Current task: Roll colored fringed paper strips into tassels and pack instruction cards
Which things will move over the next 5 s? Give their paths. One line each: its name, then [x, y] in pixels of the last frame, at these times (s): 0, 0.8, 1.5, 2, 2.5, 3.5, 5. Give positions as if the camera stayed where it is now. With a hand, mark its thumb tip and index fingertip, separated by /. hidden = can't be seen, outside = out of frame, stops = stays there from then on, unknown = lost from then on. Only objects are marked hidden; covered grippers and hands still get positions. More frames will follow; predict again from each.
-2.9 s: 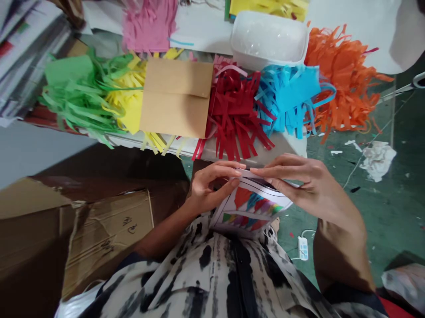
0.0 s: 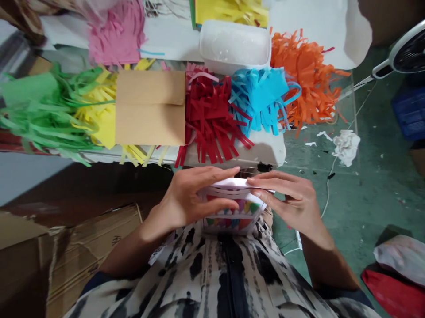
white packet printed with colorful tassels: [232, 209] [261, 161] [253, 144] [243, 154] [253, 154] [274, 158] [248, 214]
brown paper envelope: [151, 108] [151, 108] [154, 115] [149, 119] [164, 130] [159, 107] [159, 107]
left hand: [237, 205]/[243, 177] [196, 73]/[204, 84] [158, 66]/[158, 67] [175, 29]/[191, 48] [187, 39]/[197, 52] [288, 119]/[282, 99] [236, 217]/[254, 205]
right hand: [256, 194]/[249, 185] [292, 92]/[279, 104] [222, 72]/[218, 73] [208, 54]/[192, 42] [262, 60]/[256, 56] [298, 134]/[370, 99] [259, 211]/[301, 205]

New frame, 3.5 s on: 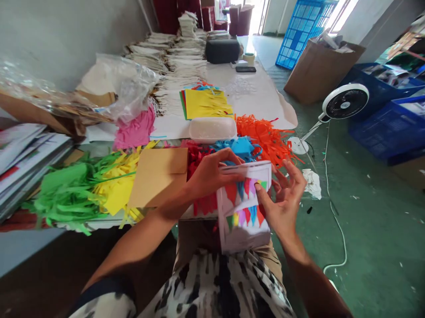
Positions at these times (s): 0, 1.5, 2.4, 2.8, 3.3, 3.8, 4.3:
white packet printed with colorful tassels: [244, 208] [228, 264] [221, 269] [221, 269] [222, 266] [221, 271] [222, 275]
left hand: [246, 179]/[241, 166] [220, 270]/[230, 254] [227, 238]/[225, 230] [228, 235]/[229, 231] [228, 228]/[232, 230] [232, 237]/[230, 232] [221, 227]/[222, 232]
right hand: [258, 187]/[287, 163] [242, 260]/[255, 248] [244, 239]/[249, 226] [234, 241]/[235, 242] [233, 231]/[235, 229] [232, 231]/[238, 213] [239, 235]/[228, 231]

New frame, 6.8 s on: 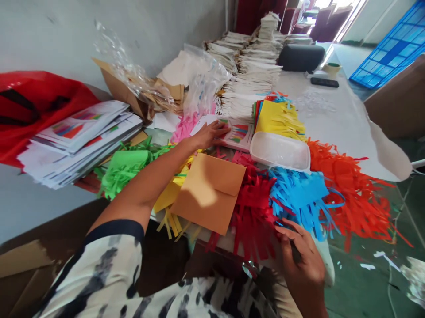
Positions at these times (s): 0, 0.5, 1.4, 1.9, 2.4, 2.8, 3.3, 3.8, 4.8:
white packet printed with colorful tassels: [229, 133] [226, 131] [226, 132] [229, 132] [228, 133] [228, 131] [207, 124] stops
brown paper envelope: [210, 193] [210, 193] [210, 193] [210, 193] [210, 193] [210, 193] [210, 193] [210, 193] [208, 179]
left hand: [225, 143]/[231, 129] [220, 145]/[226, 125] [219, 141]/[228, 128] [223, 143]/[232, 130] [223, 144]/[231, 129] [221, 145]/[229, 123] [205, 167]/[201, 174] [213, 219]/[220, 219] [212, 154]/[212, 154]
right hand: [284, 237]/[277, 230] [279, 237]/[276, 230] [282, 237]/[277, 230] [282, 236]/[276, 230] [281, 238]/[277, 230] [280, 238]/[276, 230] [283, 250]/[284, 251] [286, 249]/[281, 243] [304, 264]/[297, 254]

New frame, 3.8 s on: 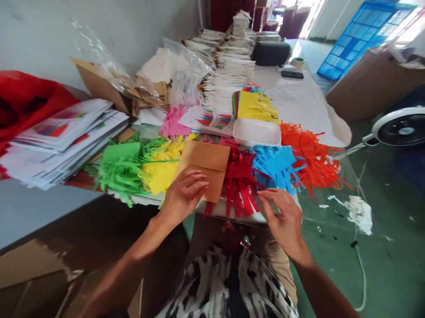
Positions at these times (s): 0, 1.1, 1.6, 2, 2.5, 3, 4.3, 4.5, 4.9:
brown paper envelope: [204, 169] [198, 159] [202, 122] [203, 128] stops
orange fringed paper sheet: hidden hidden hidden hidden [305, 147] [322, 155] hidden hidden outside
left hand: [206, 188]/[211, 187] [199, 138]/[199, 138] [210, 104]/[209, 101] [230, 116]/[229, 103] [295, 175]/[301, 176] [298, 168]/[305, 163] [314, 154]/[306, 157] [334, 141]/[327, 144] [420, 243]/[414, 223]
right hand: [262, 198]/[259, 194] [276, 207]/[272, 202] [291, 208]/[285, 202] unknown

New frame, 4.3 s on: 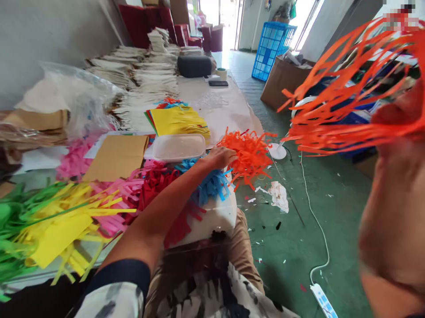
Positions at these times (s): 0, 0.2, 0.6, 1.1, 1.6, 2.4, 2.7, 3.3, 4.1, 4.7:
orange fringed paper sheet: hidden hidden [286, 239] [250, 225] [243, 218] [246, 220] [243, 219] [239, 217] [245, 217] [244, 217]
left hand: [236, 157]/[232, 161] [233, 146]/[233, 149] [271, 233]/[277, 210] [239, 244]/[242, 206] [239, 235]/[246, 231] [238, 241]/[243, 230] [231, 223]/[228, 224] [228, 217]/[225, 220] [238, 228]/[247, 222] [222, 231]/[236, 230]

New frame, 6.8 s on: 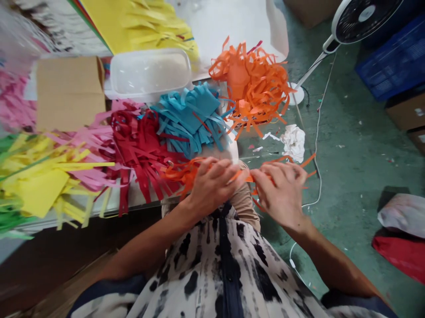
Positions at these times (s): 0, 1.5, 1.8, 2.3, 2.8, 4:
left hand: [237, 176]/[243, 172] [229, 179]/[231, 177] [229, 177]/[226, 180] [227, 172]/[222, 176] [235, 176]/[240, 173] [238, 175]/[237, 175]
right hand: [255, 179]/[253, 176] [256, 177]/[255, 177] [258, 177]/[260, 177] [260, 175]/[264, 177] [260, 175]/[257, 173] [255, 178]/[254, 176]

